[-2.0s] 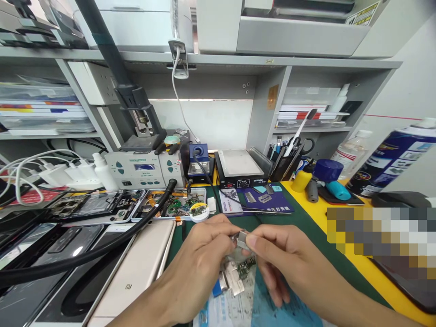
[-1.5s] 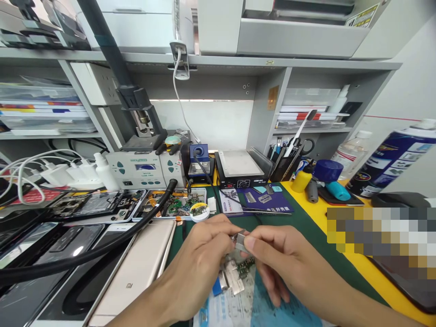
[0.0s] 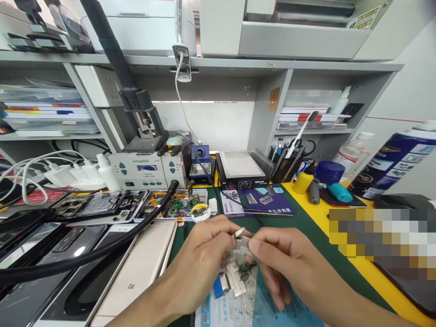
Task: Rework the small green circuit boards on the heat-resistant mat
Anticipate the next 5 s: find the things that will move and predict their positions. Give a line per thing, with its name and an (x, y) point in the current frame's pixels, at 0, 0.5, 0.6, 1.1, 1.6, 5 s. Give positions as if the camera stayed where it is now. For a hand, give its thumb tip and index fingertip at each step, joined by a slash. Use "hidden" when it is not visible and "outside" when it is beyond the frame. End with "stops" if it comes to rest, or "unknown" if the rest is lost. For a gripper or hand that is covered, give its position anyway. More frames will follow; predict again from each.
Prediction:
small silver metal piece: (240, 235) (243, 237) (243, 238) (245, 238) (249, 244) hidden
left hand: (233, 236)/(247, 253) (233, 241)/(246, 259) (234, 241)/(250, 258) (236, 241)/(255, 259) (255, 233)/(244, 249) unknown

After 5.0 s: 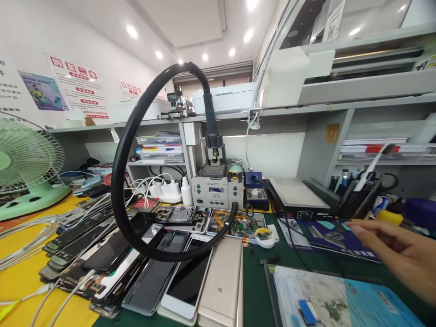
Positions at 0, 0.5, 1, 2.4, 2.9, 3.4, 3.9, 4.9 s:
gold-handled craft knife: hidden hidden outside (386, 265) (392, 294) (390, 294) (389, 296) (405, 312)

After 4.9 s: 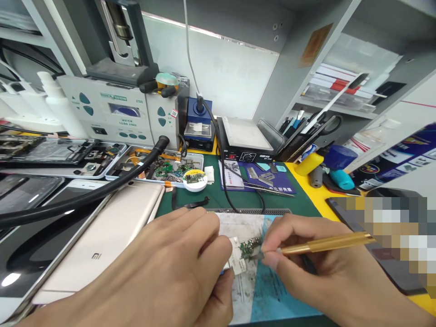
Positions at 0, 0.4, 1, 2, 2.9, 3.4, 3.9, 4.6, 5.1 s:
gold-handled craft knife: (313, 246) (313, 247) (316, 249) (323, 252) (313, 244) (314, 243) (313, 244) (311, 233) (312, 233)
left hand: (218, 267)/(220, 274) (220, 265)/(218, 276) (218, 269)/(215, 281) (220, 259)/(220, 277) (222, 265)/(219, 279) (220, 269)/(220, 280) (221, 266)/(218, 281) (221, 268)/(226, 269) (220, 277)/(229, 272)
right hand: (261, 254)/(266, 265) (260, 256)/(265, 269) (261, 258)/(265, 269) (260, 263)/(261, 271) (257, 257)/(265, 264) (259, 255)/(268, 262) (257, 248)/(261, 263) (259, 244)/(268, 256) (264, 249)/(272, 256)

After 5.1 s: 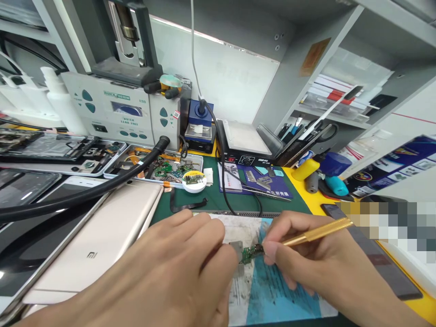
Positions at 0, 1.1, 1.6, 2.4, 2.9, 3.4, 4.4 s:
left hand: (217, 278)/(226, 274) (217, 273)/(229, 271) (218, 277)/(226, 280) (227, 269)/(227, 274) (223, 268)/(222, 279) (226, 268)/(224, 276) (220, 273)/(227, 276)
right hand: (261, 251)/(269, 259) (254, 255)/(261, 261) (254, 254)/(262, 259) (252, 254)/(260, 262) (254, 254)/(261, 264) (257, 256)/(267, 263) (257, 259)/(271, 264)

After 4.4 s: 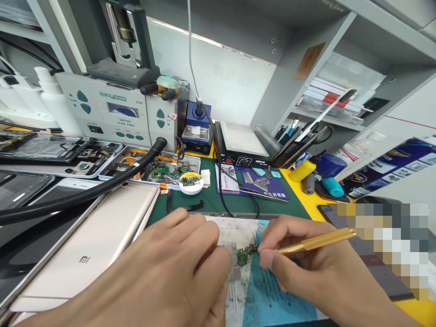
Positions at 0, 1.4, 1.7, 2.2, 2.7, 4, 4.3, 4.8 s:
gold-handled craft knife: (308, 244) (307, 246) (312, 256) (313, 256) (313, 254) (304, 251) stops
left hand: (215, 276)/(223, 279) (218, 276)/(222, 277) (213, 277)/(223, 283) (214, 275)/(222, 282) (216, 275)/(218, 288) (221, 274)/(215, 290) (223, 271)/(216, 286) (219, 273)/(215, 288)
right hand: (254, 262)/(267, 266) (255, 267)/(265, 264) (258, 269)/(265, 270) (257, 265)/(262, 271) (257, 260)/(261, 268) (253, 258)/(257, 269) (254, 257)/(256, 268) (252, 254)/(254, 267)

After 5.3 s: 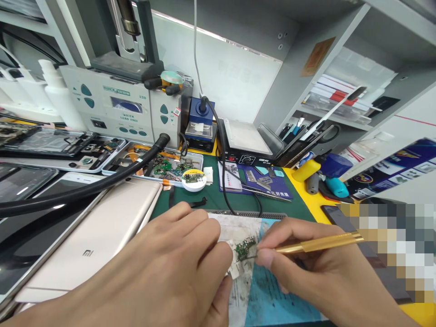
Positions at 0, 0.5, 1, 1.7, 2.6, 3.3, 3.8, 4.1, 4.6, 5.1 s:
gold-handled craft knife: (307, 246) (306, 245) (308, 242) (305, 243) (307, 241) (305, 245) (307, 239) (304, 238) (305, 234) (305, 232)
left hand: (227, 269)/(221, 282) (227, 268)/(218, 281) (223, 273)/(217, 282) (223, 270)/(218, 276) (228, 268)/(217, 278) (227, 267)/(220, 279) (225, 271)/(220, 281) (225, 274)/(219, 284) (220, 268)/(214, 275) (221, 259)/(211, 269)
right hand: (254, 251)/(260, 267) (253, 256)/(258, 267) (258, 253)/(265, 263) (255, 254)/(258, 264) (258, 253)/(265, 263) (254, 251)/(261, 264) (255, 249)/(266, 258) (255, 248)/(262, 255) (253, 247)/(259, 255) (248, 246)/(259, 255)

